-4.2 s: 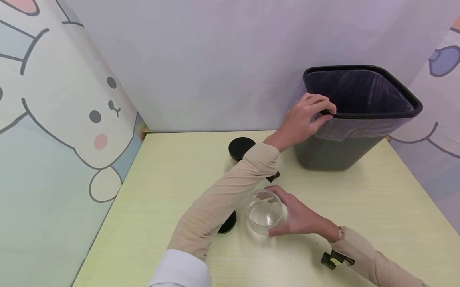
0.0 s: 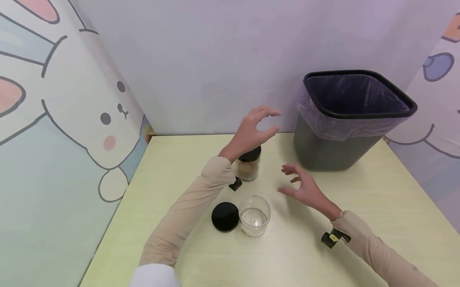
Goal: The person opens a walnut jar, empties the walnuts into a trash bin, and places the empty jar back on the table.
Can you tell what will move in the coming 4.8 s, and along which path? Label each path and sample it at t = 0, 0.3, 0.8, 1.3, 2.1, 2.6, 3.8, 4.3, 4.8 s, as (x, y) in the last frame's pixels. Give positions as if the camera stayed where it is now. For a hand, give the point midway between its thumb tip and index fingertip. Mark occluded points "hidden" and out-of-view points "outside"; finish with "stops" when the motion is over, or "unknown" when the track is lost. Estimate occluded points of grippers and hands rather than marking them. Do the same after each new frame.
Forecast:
clear jar of walnuts: (248, 167) (248, 167) (248, 167) (248, 167) (248, 167) (247, 164) (250, 163) (259, 163) (265, 160)
left hand: (282, 120) (271, 122) (260, 126) (249, 130) (237, 137) (230, 142) (224, 153) (228, 155) (236, 154)
right hand: (282, 179) (280, 176) (274, 173) (269, 169) (260, 164) (252, 164) (250, 166) (258, 165) (264, 164)

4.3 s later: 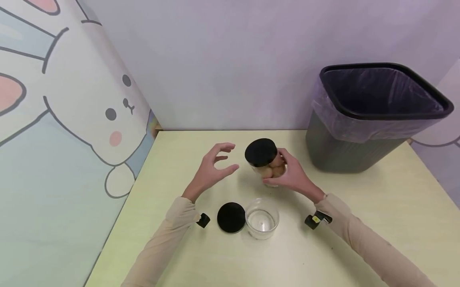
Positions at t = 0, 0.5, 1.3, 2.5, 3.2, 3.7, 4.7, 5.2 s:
black walnut jar lid: (261, 152) (265, 152) (264, 155) (254, 156) (257, 159) (257, 160) (256, 164) (257, 166)
left hand: (236, 156) (244, 156) (260, 155) (258, 154) (259, 161) (261, 168) (261, 158) (260, 170)
right hand: (268, 167) (274, 166) (276, 168) (272, 170) (275, 170) (276, 172) stops

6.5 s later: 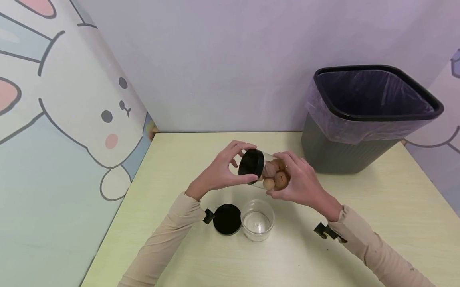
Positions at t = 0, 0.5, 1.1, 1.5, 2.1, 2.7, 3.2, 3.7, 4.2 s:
left hand: (257, 164) (253, 172) (254, 173) (258, 168) (257, 164) (254, 176) (258, 169) (259, 173) (259, 176)

